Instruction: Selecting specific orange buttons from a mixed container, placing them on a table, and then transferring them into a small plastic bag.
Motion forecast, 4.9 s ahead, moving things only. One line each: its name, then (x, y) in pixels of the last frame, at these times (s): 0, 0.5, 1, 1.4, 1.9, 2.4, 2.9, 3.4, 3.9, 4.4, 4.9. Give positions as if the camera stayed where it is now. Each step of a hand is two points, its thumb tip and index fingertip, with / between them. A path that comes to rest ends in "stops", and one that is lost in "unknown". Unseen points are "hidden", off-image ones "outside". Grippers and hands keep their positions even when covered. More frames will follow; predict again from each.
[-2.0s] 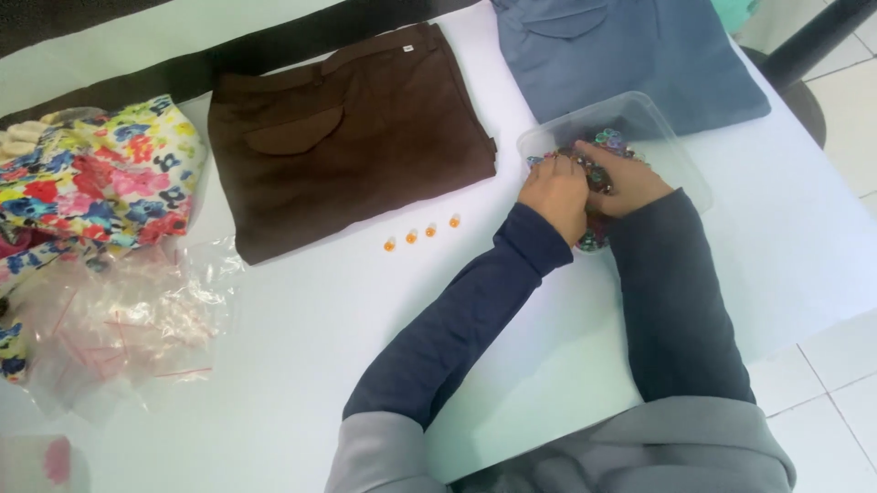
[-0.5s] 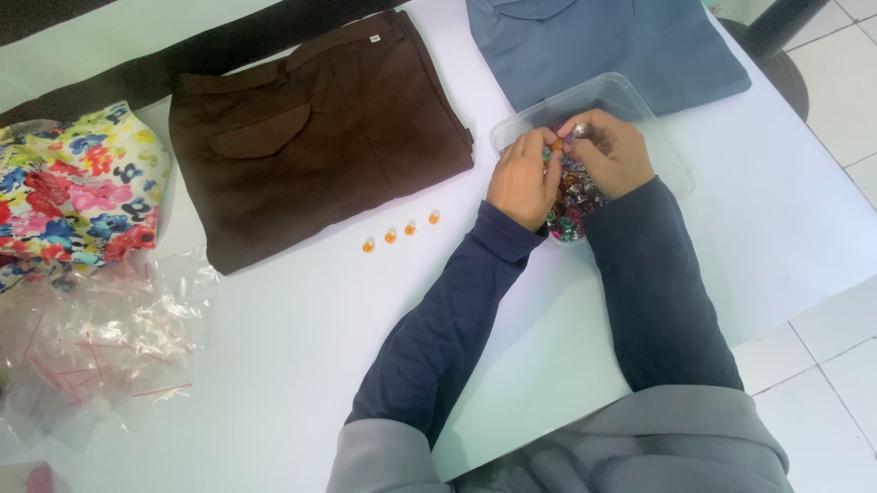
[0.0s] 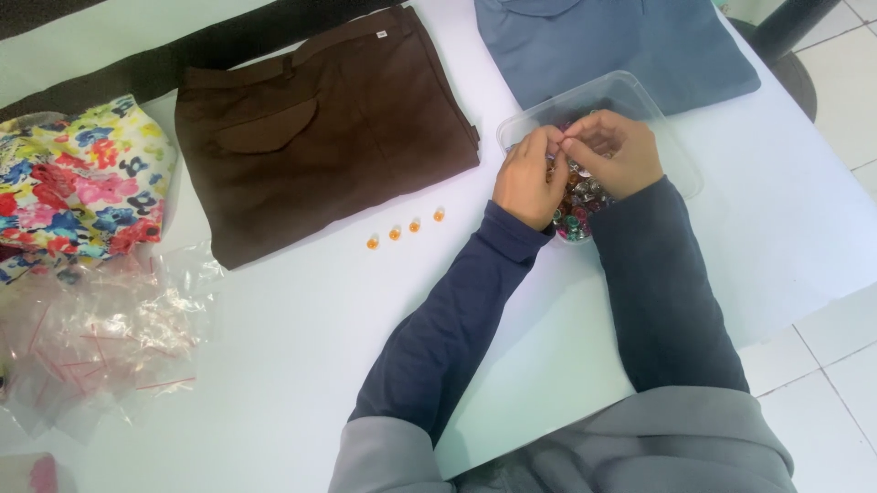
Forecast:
orange button: (373, 244) (373, 244) (373, 244) (373, 244) (359, 254) hidden hidden hidden hidden (357, 263) (351, 262)
orange button: (395, 234) (395, 234) (395, 234) (395, 234) (395, 234) (395, 234) (374, 250) (371, 251) stops
orange button: (414, 227) (414, 227) (414, 227) (414, 227) (414, 227) (414, 227) (414, 227) (414, 227) (399, 244) stops
orange button: (438, 216) (438, 216) (438, 216) (438, 216) (438, 216) (438, 216) (438, 216) (436, 227) (427, 232) stops
orange button: (533, 170) (498, 199) (459, 231) (448, 228) (456, 219) (459, 217) (460, 217) (460, 218) (460, 218) (460, 219) (454, 223)
left hand: (562, 153)/(561, 140) (547, 149)/(554, 134) (460, 235)/(460, 235) (378, 255)/(368, 239) (362, 262)/(359, 252) (390, 262)/(375, 239) (379, 256)/(373, 249) (409, 254)/(396, 231) (403, 250)/(399, 242) (367, 279)/(357, 254) (354, 271)/(347, 262)
right hand: (561, 141)/(565, 135) (553, 137)/(552, 132) (462, 233)/(458, 230) (450, 229)/(444, 226) (459, 220)/(453, 215) (446, 232)/(442, 215) (453, 233)/(443, 217) (441, 231)/(436, 222) (436, 235)/(431, 226) (462, 226)/(449, 220) (454, 230)/(446, 218)

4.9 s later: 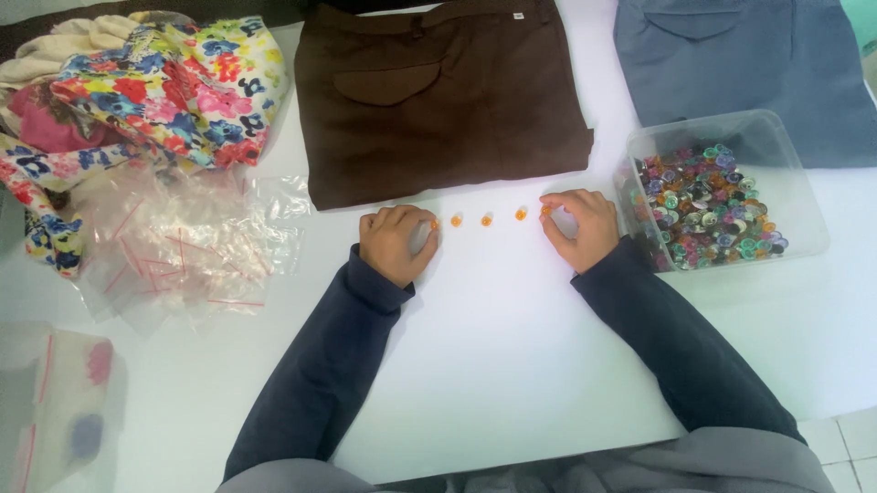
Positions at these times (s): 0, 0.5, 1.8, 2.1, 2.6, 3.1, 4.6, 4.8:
orange button: hidden hidden (666, 186) (683, 183) (686, 165) (679, 174) (511, 238) (513, 239)
left hand: (435, 233)/(430, 222) (534, 244)/(534, 213) (653, 190)/(653, 183) (679, 178)/(681, 162) (683, 177)/(694, 157) (677, 174)/(696, 160) (507, 244)/(507, 237) (507, 245)/(507, 238)
right hand: (543, 218)/(540, 204) (622, 207)/(624, 193) (672, 187)/(674, 169) (692, 173)/(690, 157) (702, 166)/(710, 148) (682, 168)/(683, 165) (517, 243)/(516, 237) (518, 244)/(515, 237)

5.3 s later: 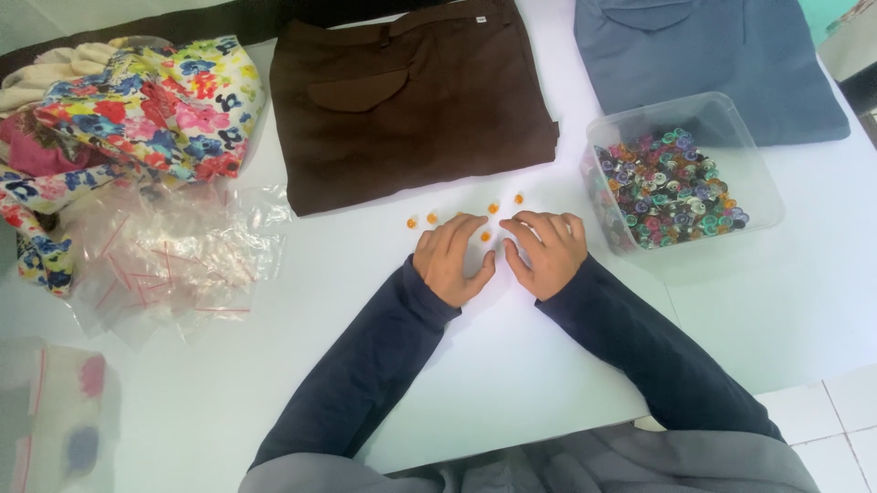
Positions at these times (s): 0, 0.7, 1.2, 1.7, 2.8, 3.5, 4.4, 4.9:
orange button: hidden hidden hidden hidden hidden (656, 152) (486, 243) (460, 238)
left hand: (492, 250)/(485, 219) (634, 199)/(630, 192) (616, 185)/(614, 197) (636, 184)/(641, 165) (650, 169)/(650, 163) (651, 159)/(656, 151) (479, 250)/(483, 243) (464, 243)/(461, 236)
right hand: (505, 237)/(502, 224) (635, 195)/(633, 154) (620, 202)/(626, 172) (663, 168)/(657, 161) (664, 164)/(657, 143) (655, 157)/(659, 150) (492, 248)/(489, 242) (474, 230)/(473, 225)

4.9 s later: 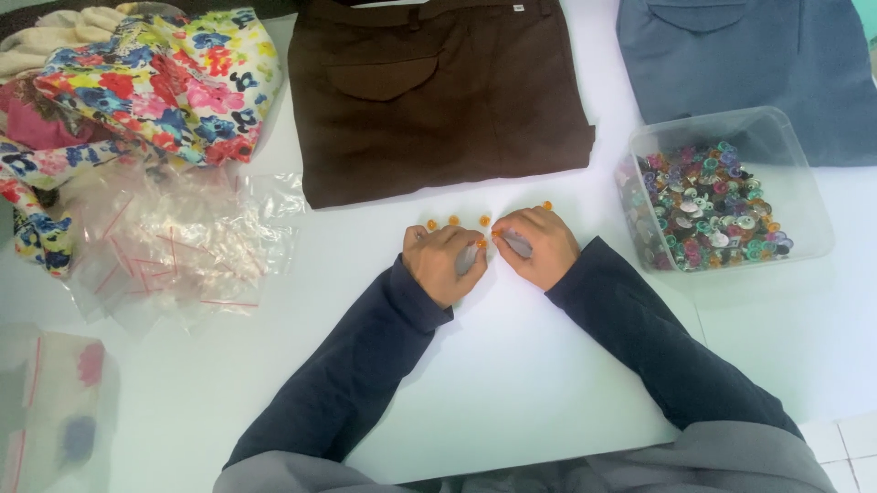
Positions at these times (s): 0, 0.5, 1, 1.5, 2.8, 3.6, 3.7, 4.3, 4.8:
left hand: (484, 250)/(480, 242) (479, 249)/(477, 239) (479, 248)/(475, 240) (478, 252)/(472, 240) (452, 227)/(444, 220) (403, 302)/(386, 277) (387, 312)/(367, 288) (303, 315)/(257, 296) (313, 319)/(297, 298)
right hand: (495, 236)/(494, 231) (510, 248)/(499, 236) (505, 249)/(498, 237) (505, 246)/(500, 234) (523, 219)/(524, 208) (433, 305)/(424, 295) (410, 313)/(402, 300) (302, 305)/(273, 290) (310, 302)/(287, 285)

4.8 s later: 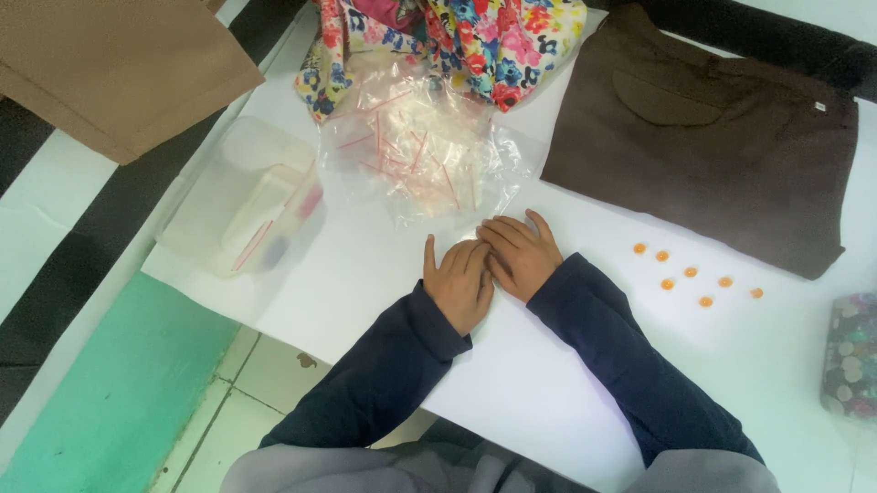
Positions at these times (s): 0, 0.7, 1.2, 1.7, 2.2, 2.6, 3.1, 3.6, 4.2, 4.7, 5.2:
small clear zip bag: (466, 226) (574, 259) (657, 269) (634, 308) (633, 295) (634, 291) (633, 289) (633, 285) (632, 292) (631, 288) (646, 287)
left hand: (489, 271)/(487, 246) (574, 286)/(571, 282) (653, 287)/(649, 286) (651, 318)/(682, 282) (644, 311)/(665, 270) (641, 310)/(658, 263) (641, 308)/(655, 263) (637, 296)/(655, 251) (640, 299)/(660, 256) (643, 305)/(659, 256) (641, 287)/(662, 268)
right hand: (488, 255)/(480, 231) (588, 281)/(589, 269) (659, 293)/(659, 288) (656, 296)/(646, 300) (656, 291)/(661, 287) (649, 297)/(664, 287) (656, 293)/(658, 285) (652, 297)/(659, 279) (652, 293)/(669, 269) (648, 291)/(650, 294) (663, 294)/(667, 296)

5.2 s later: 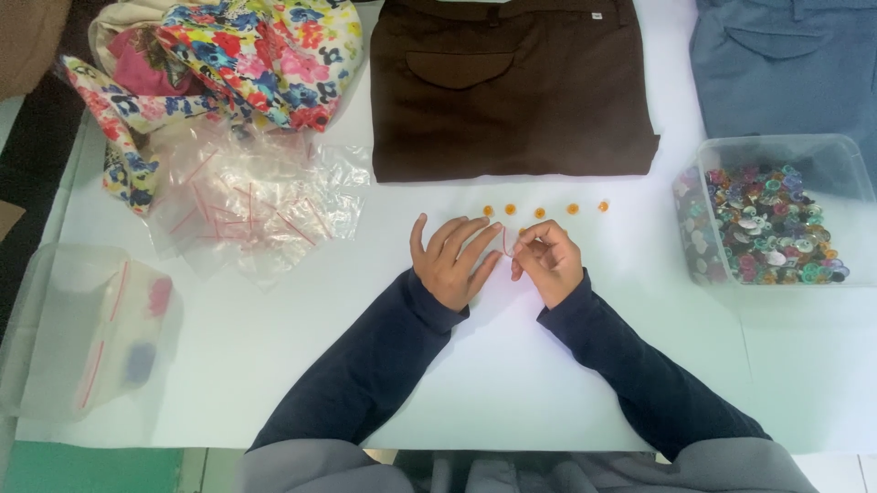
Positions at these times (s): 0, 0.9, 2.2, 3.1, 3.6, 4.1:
orange button: (522, 233) (522, 233) (522, 233) (511, 249) (505, 258) (513, 249)
small clear zip bag: (499, 246) (510, 229) (501, 261) (475, 242) (486, 258) (490, 259)
left hand: (496, 248)/(498, 226) (500, 262)/(498, 268) (503, 261)/(509, 237) (502, 263)/(472, 211) (509, 272)/(488, 234) (517, 281)/(489, 236)
right hand: (518, 246)/(522, 247) (526, 245)/(537, 252) (496, 265)/(498, 252) (524, 238)/(521, 236) (501, 259)/(512, 252) (514, 251)/(521, 245)

